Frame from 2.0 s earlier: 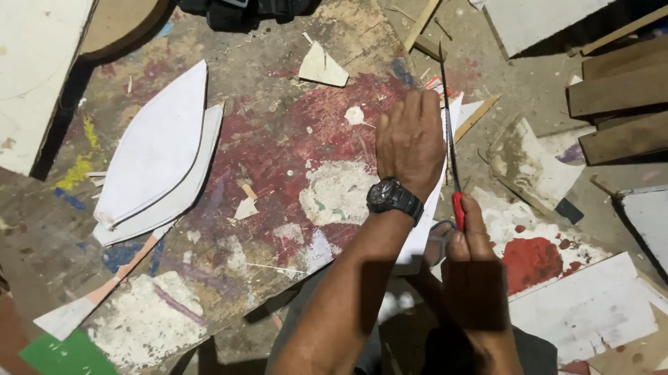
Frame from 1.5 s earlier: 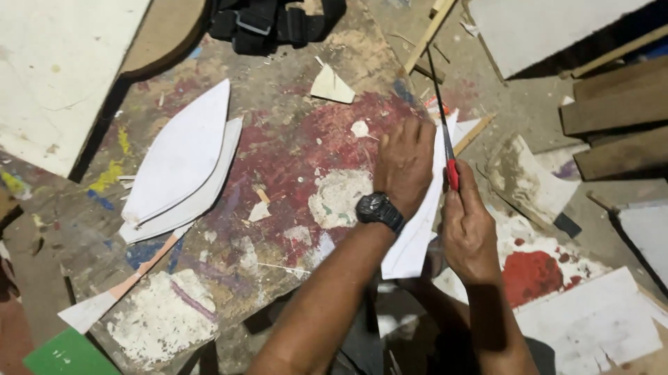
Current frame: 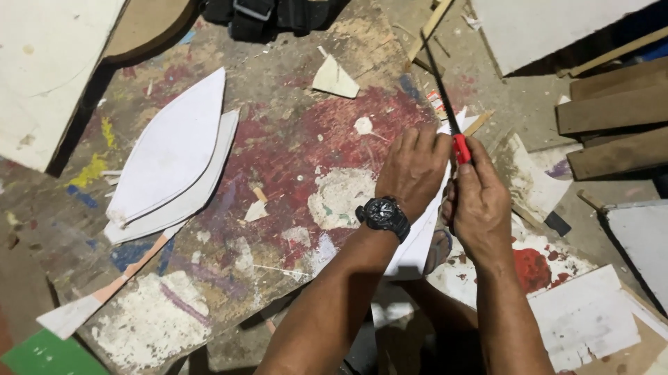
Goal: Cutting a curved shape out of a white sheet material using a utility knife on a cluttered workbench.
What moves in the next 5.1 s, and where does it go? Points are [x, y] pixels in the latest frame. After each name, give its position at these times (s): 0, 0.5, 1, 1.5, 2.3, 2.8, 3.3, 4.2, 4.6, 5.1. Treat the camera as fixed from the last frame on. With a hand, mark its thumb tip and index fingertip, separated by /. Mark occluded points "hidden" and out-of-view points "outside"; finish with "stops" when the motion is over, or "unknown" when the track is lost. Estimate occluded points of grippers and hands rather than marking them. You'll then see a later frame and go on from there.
red-handled hand saw: [456, 127] [483, 171] [469, 207] [459, 168] [464, 163] [457, 190] [480, 203] [472, 218] [467, 223] [465, 227]
left hand: [438, 145]/[440, 147] [426, 148]/[440, 134] [423, 151]/[437, 136] [430, 149]/[439, 137] [439, 147]/[441, 139] [431, 155]/[439, 138] [431, 151]/[437, 136] [431, 148]/[435, 133] [427, 151]/[437, 141] [430, 153]/[448, 137]
right hand: [468, 167]/[465, 141] [490, 231]/[500, 190] [479, 269]/[469, 227] [459, 222]/[469, 183] [465, 211]/[473, 175] [453, 253]/[461, 217] [486, 266]/[487, 228] [473, 286]/[481, 248] [466, 288]/[473, 245] [418, 289]/[457, 277]

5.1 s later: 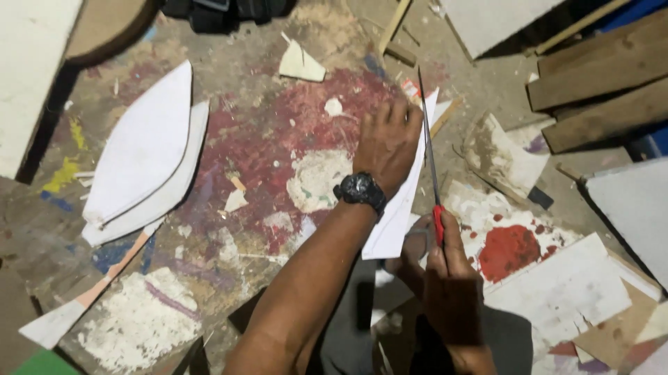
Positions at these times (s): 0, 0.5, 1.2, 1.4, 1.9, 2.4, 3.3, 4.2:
red-handled hand saw: [435, 190] [443, 197] [438, 178] [443, 185] [443, 194] [434, 148] [438, 148] [432, 140]
left hand: [399, 128]/[414, 111] [402, 132]/[414, 114] [404, 122]/[408, 113] [405, 126]/[410, 116] [404, 122]/[408, 113] [405, 134]/[414, 118] [409, 131]/[412, 129] [411, 133]/[416, 126]
right hand: [397, 255]/[431, 238] [451, 263]/[455, 224] [439, 237]/[442, 198] [418, 248]/[443, 218] [447, 254]/[451, 217] [435, 199]/[449, 160] [439, 205]/[453, 169] [430, 195]/[440, 153]

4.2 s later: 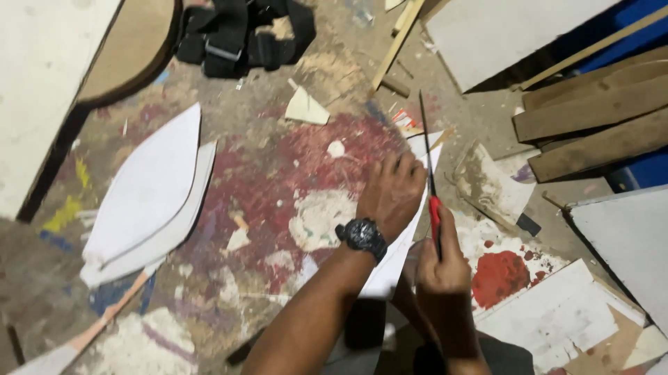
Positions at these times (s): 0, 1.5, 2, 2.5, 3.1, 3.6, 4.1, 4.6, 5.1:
red-handled hand saw: [432, 187] [443, 192] [471, 214] [452, 231] [441, 230] [440, 227] [431, 195] [438, 203] [452, 183]
long white sheet piece with drawn curve: [408, 229] [419, 216] [422, 216] [422, 220] [418, 229] [417, 232] [416, 228] stops
left hand: [411, 176]/[416, 169] [408, 171]/[418, 166] [400, 174]/[414, 174] [402, 176]/[417, 166] [392, 185]/[407, 165] [400, 177]/[412, 169] stops
right hand: [431, 241]/[440, 199] [446, 253]/[455, 212] [471, 287]/[485, 250] [459, 297]/[464, 265] [445, 299]/[457, 260] [447, 294]/[454, 254] [433, 251]/[442, 209] [447, 268]/[456, 224] [458, 243]/[471, 206]

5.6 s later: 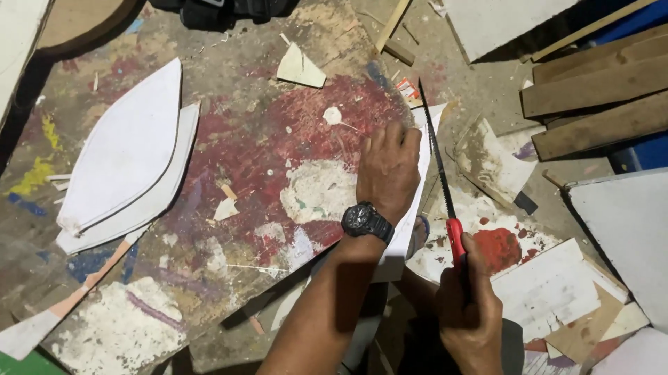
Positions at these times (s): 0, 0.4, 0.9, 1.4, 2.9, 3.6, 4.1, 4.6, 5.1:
red-handled hand saw: [449, 203] [448, 202] [446, 201] [447, 203] [441, 168] [441, 217] [438, 205] [443, 173] [436, 167]
right hand: [450, 278]/[462, 236] [447, 278]/[464, 238] [436, 274]/[458, 237] [451, 271]/[456, 242] [443, 233]/[447, 189] [446, 271]/[425, 243] [433, 261]/[442, 226] [438, 240]/[444, 195] [431, 231]/[435, 194]

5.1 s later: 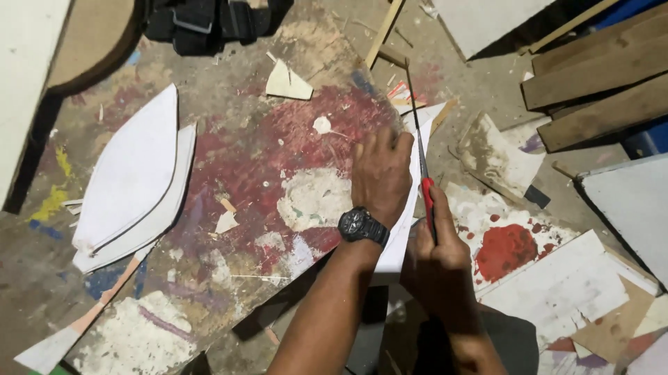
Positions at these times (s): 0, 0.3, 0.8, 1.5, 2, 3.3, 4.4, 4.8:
red-handled hand saw: [424, 167] [431, 189] [428, 166] [423, 146] [427, 171] [422, 148] [425, 164] [429, 178]
right hand: [423, 230]/[426, 193] [430, 251]/[439, 213] [430, 224]/[432, 178] [423, 197]/[434, 156] [392, 256]/[417, 218] [418, 203]/[429, 159] [403, 242]/[423, 208] [404, 252]/[428, 211]

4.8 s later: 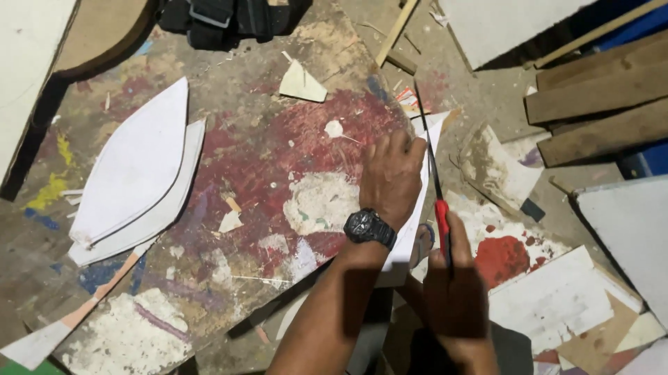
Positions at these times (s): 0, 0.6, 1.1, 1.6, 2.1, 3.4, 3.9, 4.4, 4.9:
red-handled hand saw: [437, 189] [434, 174] [441, 211] [443, 198] [430, 166] [425, 155] [424, 159] [427, 153] [439, 211]
long white sheet piece with drawn curve: [420, 203] [418, 200] [420, 203] [420, 195] [416, 199] [412, 204] [408, 216] [412, 208] [410, 211]
left hand: [401, 156]/[416, 148] [403, 157]/[416, 149] [403, 156]/[416, 148] [404, 154]/[414, 149] [405, 155]/[414, 149] [404, 147]/[414, 140] [409, 144]/[415, 140] [407, 148]/[414, 137] [407, 150]/[415, 144]
right hand: [409, 261]/[435, 222] [434, 233]/[442, 189] [421, 303]/[447, 240] [441, 278]/[453, 231] [433, 224]/[438, 179] [422, 208]/[434, 166] [423, 208]/[435, 165] [431, 205]/[443, 165] [446, 285]/[457, 230]

